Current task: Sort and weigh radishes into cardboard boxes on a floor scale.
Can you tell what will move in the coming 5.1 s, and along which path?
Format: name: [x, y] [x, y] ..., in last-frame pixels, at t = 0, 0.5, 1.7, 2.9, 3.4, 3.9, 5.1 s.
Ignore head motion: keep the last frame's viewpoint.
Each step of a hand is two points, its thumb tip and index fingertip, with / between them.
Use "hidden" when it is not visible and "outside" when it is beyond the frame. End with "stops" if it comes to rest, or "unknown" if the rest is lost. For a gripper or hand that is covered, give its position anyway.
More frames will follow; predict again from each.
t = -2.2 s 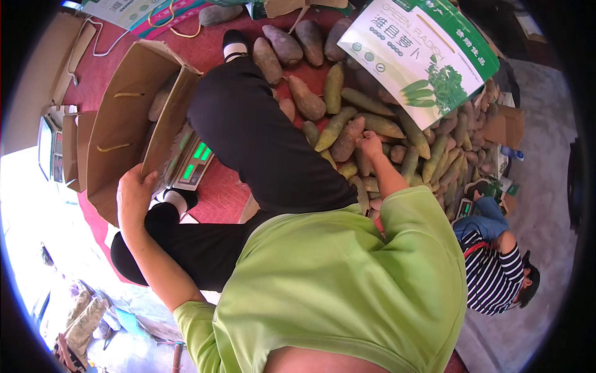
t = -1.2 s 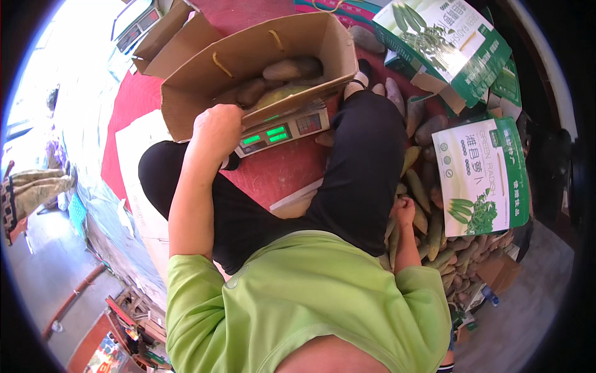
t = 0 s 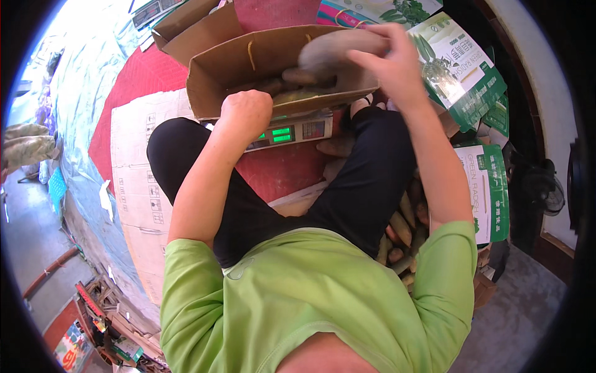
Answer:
plump purplish-brown radish: [343, 49] [273, 76] stops
yellowish-green radish: hidden hidden hidden [345, 219] [341, 222] [354, 225] [274, 50]
left hand: [256, 113]/[257, 114] [253, 110]/[255, 107] [254, 115]/[254, 112] [250, 109]/[243, 105] [243, 103]/[238, 96] [243, 99]/[242, 87] [251, 110]/[247, 104]
right hand: [353, 52]/[370, 30] [378, 59]/[378, 51] [369, 200]/[370, 202] [349, 231]/[353, 232] [345, 236]/[351, 239] [361, 238]/[366, 241] [333, 48]/[327, 21]

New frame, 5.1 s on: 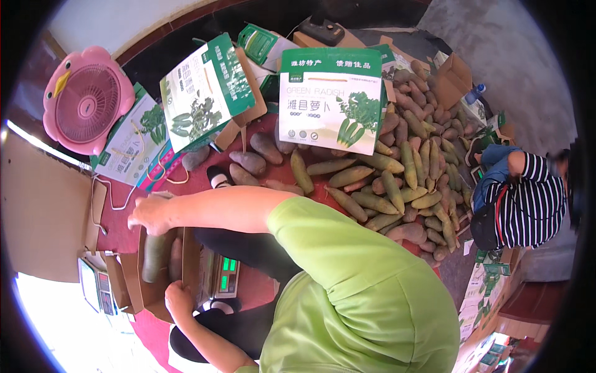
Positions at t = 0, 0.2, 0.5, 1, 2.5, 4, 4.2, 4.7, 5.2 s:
yellowish-green radish: [155, 256] [166, 252] [183, 246] stops
green radish: [392, 191] [392, 191] [392, 191] [390, 184] [277, 158] hidden hidden hidden hidden
long green radish: [383, 221] [383, 221] [383, 221] [383, 221] [383, 221] [383, 221] [383, 221] [381, 222] [369, 202]
left hand: [188, 289]/[184, 290] [186, 290]/[182, 289] [186, 289]/[182, 286] [186, 286]/[183, 285] [192, 282]/[189, 279] [184, 283]/[181, 280] stops
right hand: [151, 232]/[135, 228] [165, 208]/[155, 199] [286, 175]/[283, 168] [389, 188]/[393, 181] [282, 156]/[281, 133] [381, 203]/[384, 200] [397, 207]/[399, 203] [387, 216]/[395, 207] [378, 211]/[383, 209]

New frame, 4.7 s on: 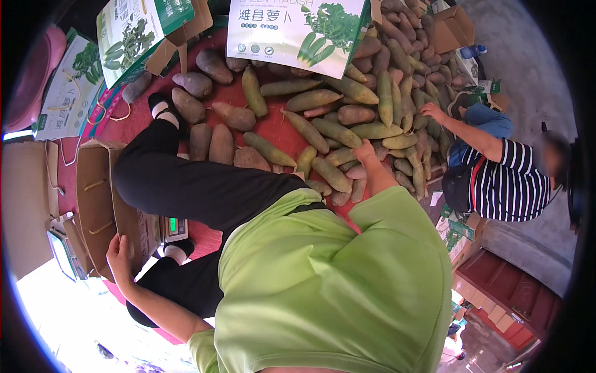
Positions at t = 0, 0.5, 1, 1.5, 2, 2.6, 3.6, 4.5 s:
long green radish: [345, 156] [334, 132] [329, 127] [289, 110] [193, 80] [127, 230] stops
left hand: [123, 237]/[122, 232] [125, 238]/[122, 234] [118, 240]/[115, 237] [112, 243]/[110, 241] [106, 249]/[105, 248] [98, 252]/[96, 250] unknown
right hand: [353, 150]/[362, 140] [342, 142]/[349, 141] [339, 129]/[348, 130] [313, 104]/[317, 107] [229, 59]/[233, 59] [88, 180]/[84, 163] [106, 56]/[113, 65] [100, 89]/[103, 84]

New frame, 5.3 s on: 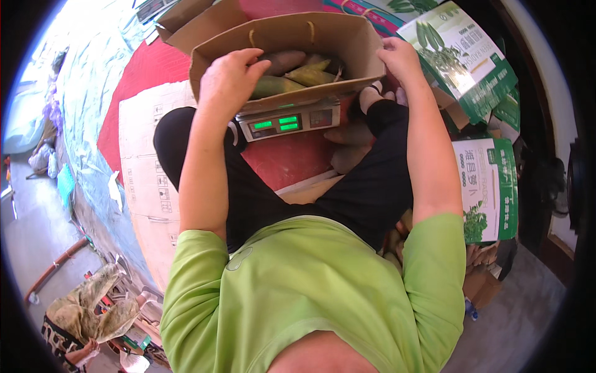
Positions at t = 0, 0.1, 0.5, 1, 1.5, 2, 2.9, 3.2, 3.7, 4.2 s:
brown cardboard box with yellow rope handles: [287, 61] [282, 61] [279, 62] [279, 67] [276, 63] [268, 63] [154, 110] [151, 180] [182, 221] [184, 218]
left hand: [266, 64]/[258, 54] [269, 66]/[259, 57] [269, 70]/[262, 59] [238, 60]/[233, 45] [210, 74]/[193, 93] [207, 79]/[202, 91] [134, 159]/[139, 165] [146, 233]/[152, 240] [180, 266]/[186, 272] [181, 264]/[186, 270]
right hand: [377, 49]/[379, 41] [375, 48]/[379, 44] [380, 50]/[381, 50] [372, 48]/[382, 54] [369, 55]/[384, 65] [380, 56]/[390, 60] [224, 38]/[241, 34] [169, 119]/[177, 113] [188, 171]/[192, 166] [175, 178]/[183, 166]

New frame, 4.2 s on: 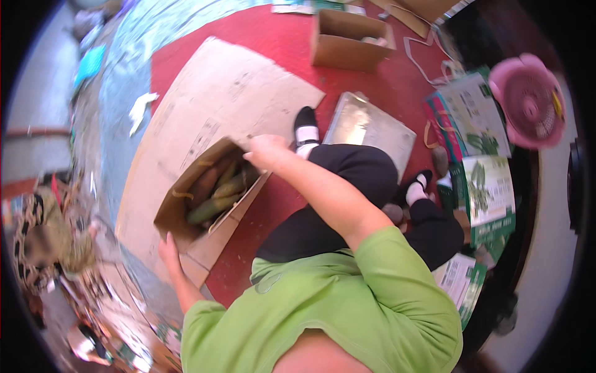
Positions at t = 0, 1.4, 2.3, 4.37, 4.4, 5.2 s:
brown cardboard box with yellow rope handles: [210, 194] hidden hidden [270, 214] stops
green and white printed radish box: [461, 284] [461, 284] [483, 328] [425, 133] [428, 133] [428, 143]
left hand: [170, 233]/[168, 240] [409, 167]/[414, 165] [406, 160]/[410, 158] [398, 169]/[406, 157] [401, 170]/[409, 159] [410, 148]/[413, 149]
right hand: [246, 158]/[257, 151] [440, 292]/[440, 290] [440, 320]/[440, 323] [447, 176]/[449, 171] [447, 180]/[449, 174] [443, 184]/[444, 181]

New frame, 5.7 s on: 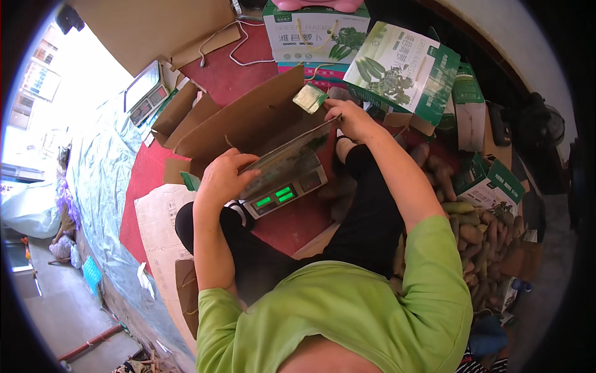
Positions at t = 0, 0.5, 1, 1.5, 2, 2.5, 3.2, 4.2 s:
green and white printed radish box: [259, 138] [257, 138] [260, 140] [259, 145] [260, 139] [262, 134] [275, 138] [269, 139]
left hand: [254, 174]/[255, 161] [264, 180]/[264, 163] [213, 173]/[197, 162] [204, 193]/[183, 177] [213, 188]/[195, 178] [208, 171]/[201, 154] [248, 180]/[262, 160] [236, 172]/[241, 158]
right hand: [339, 124]/[328, 118] [338, 106]/[330, 89] [332, 124]/[327, 94] [331, 125]/[326, 93] [330, 125]/[325, 92] [323, 126]/[319, 92] [349, 104]/[349, 85] [427, 244]/[428, 242]

